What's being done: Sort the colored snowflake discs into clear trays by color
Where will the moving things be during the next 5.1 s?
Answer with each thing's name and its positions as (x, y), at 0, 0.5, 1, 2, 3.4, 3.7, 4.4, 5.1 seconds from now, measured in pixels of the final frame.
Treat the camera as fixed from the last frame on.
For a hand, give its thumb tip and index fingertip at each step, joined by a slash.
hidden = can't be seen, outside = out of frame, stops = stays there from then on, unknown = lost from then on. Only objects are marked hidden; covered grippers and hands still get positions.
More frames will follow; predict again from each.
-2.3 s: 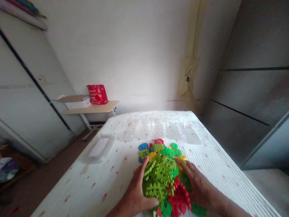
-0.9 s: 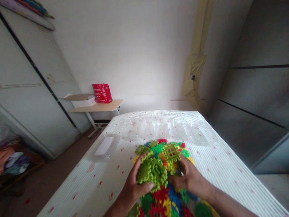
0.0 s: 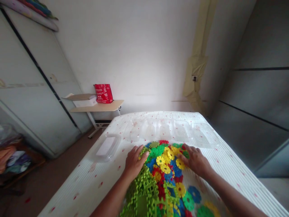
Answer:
pile of colorful snowflake discs: (163, 178) (161, 179) (162, 179) (150, 188) hidden (154, 187) (164, 180) (162, 180)
left hand: (146, 153)/(144, 147) (156, 161)/(152, 145) (160, 156)/(158, 140) (141, 176)/(143, 159) unknown
right hand: (180, 154)/(182, 146) (162, 167)/(163, 149) (161, 162)/(162, 146) (157, 193)/(147, 181) unknown

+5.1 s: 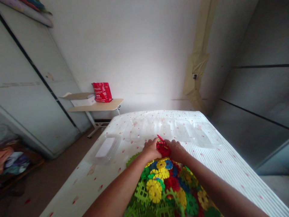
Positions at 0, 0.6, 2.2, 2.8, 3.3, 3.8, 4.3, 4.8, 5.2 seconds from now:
pile of colorful snowflake discs: (163, 182) (163, 183) (163, 188) (166, 187) (168, 186) (166, 188) (163, 190) (162, 184) (160, 183)
left hand: (161, 158)/(158, 140) (164, 154)/(164, 142) outside/(140, 172) (151, 210)/(157, 174) (163, 195)/(163, 169) (138, 189)/(153, 174) outside/(146, 190) (148, 209)/(158, 195) outside
right hand: (167, 152)/(164, 143) (165, 152)/(164, 144) (199, 198)/(191, 169) (182, 187)/(171, 157) (173, 171)/(164, 156) (175, 175)/(171, 155) (178, 185)/(167, 176) outside/(167, 210) (180, 210)/(174, 205)

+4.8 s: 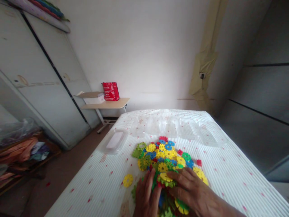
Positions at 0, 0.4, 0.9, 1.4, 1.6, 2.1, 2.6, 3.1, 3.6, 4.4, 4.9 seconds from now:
pile of colorful snowflake discs: (165, 174) (163, 173) (165, 176) (162, 179) (162, 180) (168, 185) (171, 188) (174, 190) (174, 191) (169, 183) (169, 170)
left hand: (152, 194)/(161, 184) (149, 207)/(148, 200) (146, 149)/(142, 143) (154, 150)/(153, 145) (156, 150)/(154, 143) (159, 138)/(157, 132) (177, 175)/(176, 159) (168, 194)/(181, 184) outside/(175, 207) (165, 206)/(171, 198) (160, 199)/(161, 185)
right hand: (179, 209)/(169, 193) (181, 196)/(175, 192) (170, 153)/(173, 144) (158, 159)/(158, 143) (158, 159)/(154, 142) (162, 149)/(155, 132) (179, 185)/(176, 160) (196, 191)/(189, 180) outside/(196, 197) outside/(180, 202) (182, 201)/(174, 194)

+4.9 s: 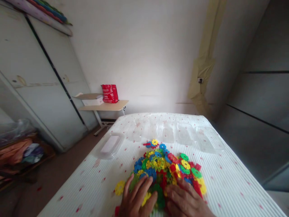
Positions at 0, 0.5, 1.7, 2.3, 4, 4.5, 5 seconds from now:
pile of colorful snowflake discs: (163, 178) (161, 179) (157, 171) (157, 178) (163, 180) (165, 172) (164, 171)
right hand: (175, 213)/(168, 204) (192, 172)/(190, 156) (157, 148)/(153, 141) (159, 154)/(152, 142) unknown

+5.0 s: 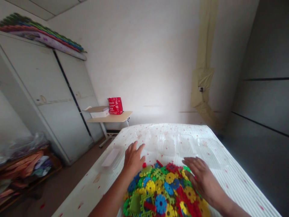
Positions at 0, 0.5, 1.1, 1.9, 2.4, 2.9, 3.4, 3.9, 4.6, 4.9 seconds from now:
light green square toothed piece: (135, 204) (135, 204) (135, 204) (135, 204) (135, 204) (135, 204) (135, 204) (133, 208) (134, 196) (130, 170)
right hand: (186, 173)/(181, 165) (171, 155)/(165, 153) (182, 154)/(176, 152) (191, 160)/(187, 161) (199, 160)/(198, 155) (197, 171)/(195, 163) (198, 192)/(193, 187) (201, 187)/(199, 184) (198, 188)/(197, 188) (197, 188)/(195, 189)

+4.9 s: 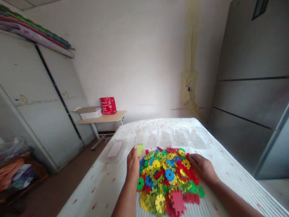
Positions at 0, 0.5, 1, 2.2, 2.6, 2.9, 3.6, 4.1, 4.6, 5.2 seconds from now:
light green square toothed piece: (140, 149) (136, 156) (137, 154) (154, 159) (152, 158) (152, 158) (156, 156) (179, 143) (193, 136) (189, 133)
left hand: (137, 149)/(142, 149) (129, 153)/(138, 156) (137, 155)/(139, 155) (154, 161)/(155, 156) (151, 158)/(151, 154) (151, 159)/(153, 156) (152, 158)/(151, 152) (143, 155)/(144, 154) (143, 156)/(145, 156) (141, 157)/(141, 157)
right hand: (190, 159)/(189, 161) (169, 151)/(166, 153) (153, 153)/(153, 155) (161, 158)/(158, 157) (154, 167)/(152, 152) (157, 164)/(151, 152) (160, 161)/(157, 148) unknown

